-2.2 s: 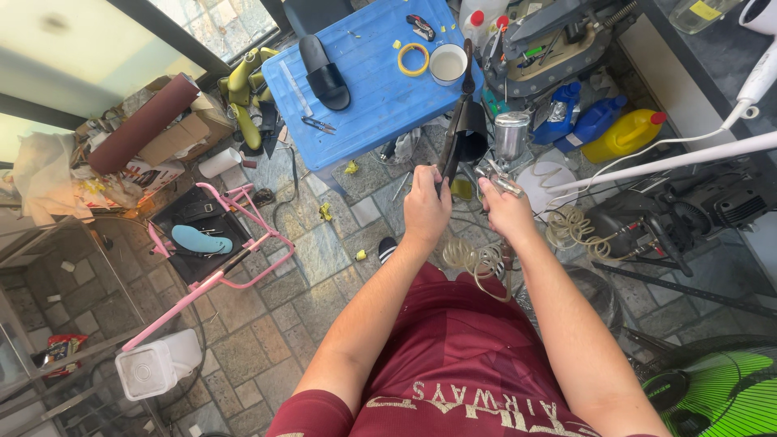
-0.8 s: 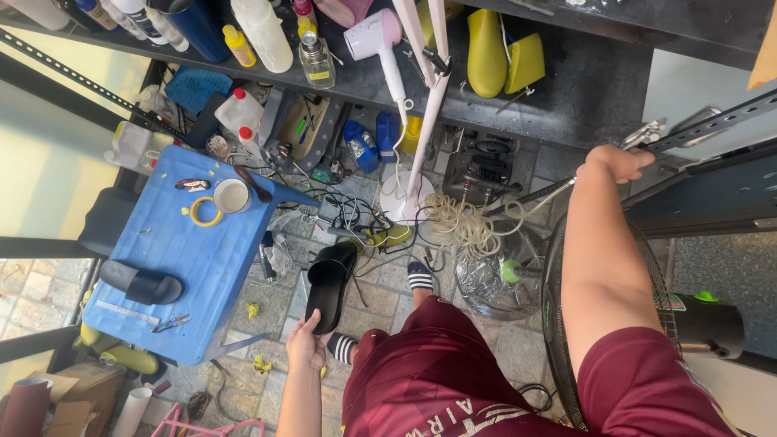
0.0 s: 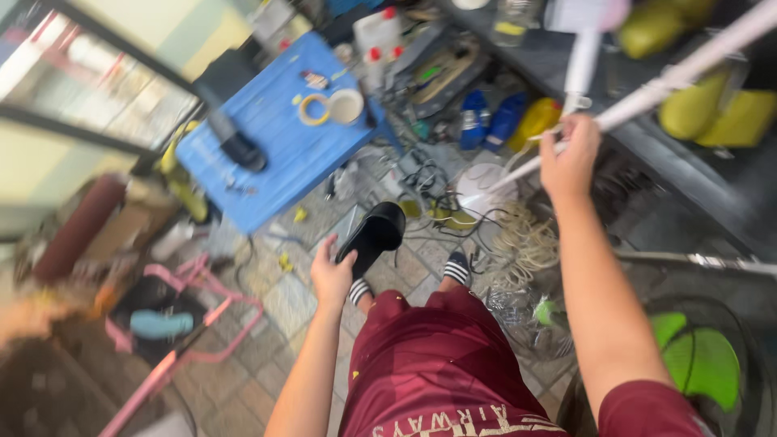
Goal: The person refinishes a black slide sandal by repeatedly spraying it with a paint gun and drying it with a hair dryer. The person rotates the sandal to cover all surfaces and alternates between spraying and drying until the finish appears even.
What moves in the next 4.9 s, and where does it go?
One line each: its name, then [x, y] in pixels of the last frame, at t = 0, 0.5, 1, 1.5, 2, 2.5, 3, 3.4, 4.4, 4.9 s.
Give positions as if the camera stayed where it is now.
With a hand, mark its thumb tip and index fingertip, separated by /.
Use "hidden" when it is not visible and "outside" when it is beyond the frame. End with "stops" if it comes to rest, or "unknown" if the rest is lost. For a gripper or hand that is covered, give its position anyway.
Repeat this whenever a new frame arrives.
black slide sandal: [373, 237] [330, 255] [371, 235] [358, 227] [359, 216] [358, 216] [358, 214] [358, 213] [359, 215] [358, 222]
white and pink hair dryer: [588, 19] [540, 87] [493, 153] [367, 254] [349, 259] [346, 262] [346, 259] [349, 256] [349, 257] [362, 254]
left hand: [353, 251]/[336, 235] [311, 267]/[292, 262] [360, 264]/[364, 256] [364, 263]/[351, 247] [361, 275]/[346, 248] [363, 275]/[346, 247] [363, 275]/[345, 248] [363, 274]/[345, 247] [365, 273]/[345, 245] [365, 273]/[328, 240]

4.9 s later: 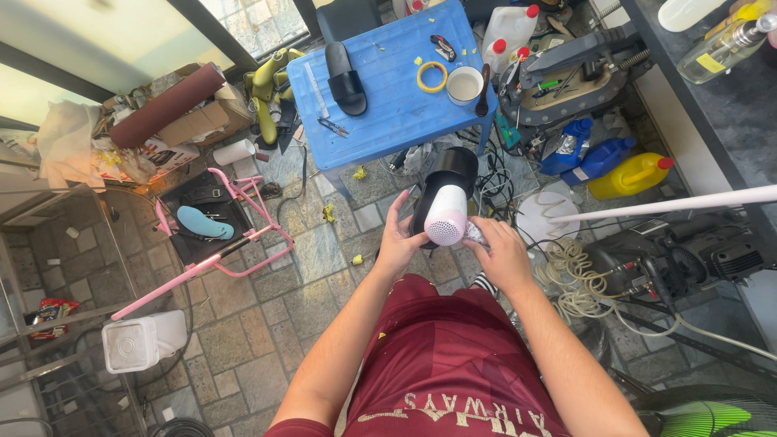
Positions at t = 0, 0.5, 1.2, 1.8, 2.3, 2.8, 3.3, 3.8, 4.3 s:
white and pink hair dryer: [448, 216] [447, 205] [458, 193] [443, 195] [443, 193] [442, 194] [444, 197] [433, 197] [437, 195]
left hand: [433, 236]/[407, 191] [431, 232]/[409, 195] [432, 225]/[426, 202] [430, 225]/[425, 201] [433, 227]/[419, 199] [432, 228]/[411, 198] stops
right hand: [465, 243]/[472, 218] [460, 232]/[468, 211] [467, 220]/[474, 199] [458, 220]/[466, 198] stops

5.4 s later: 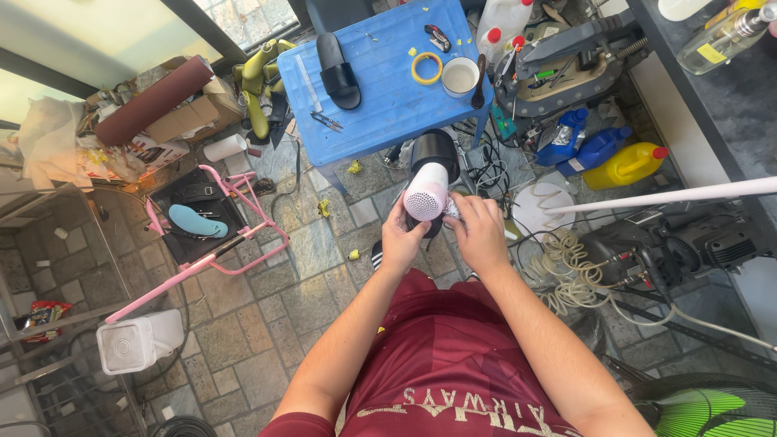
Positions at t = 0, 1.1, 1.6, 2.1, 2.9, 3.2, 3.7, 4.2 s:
black slide sandal: [433, 172] [444, 180] [440, 179] [451, 184] [436, 179] [446, 177] stops
white and pink hair dryer: [427, 192] [428, 192] [440, 190] [435, 192] [444, 191] [434, 193] [443, 189] [442, 195]
right hand: [446, 219]/[453, 194] [447, 218]/[453, 192] [458, 217]/[465, 193] [455, 217]/[460, 192] [461, 218]/[468, 195] [453, 218]/[459, 192] [461, 216]/[468, 191] [459, 222]/[465, 198]

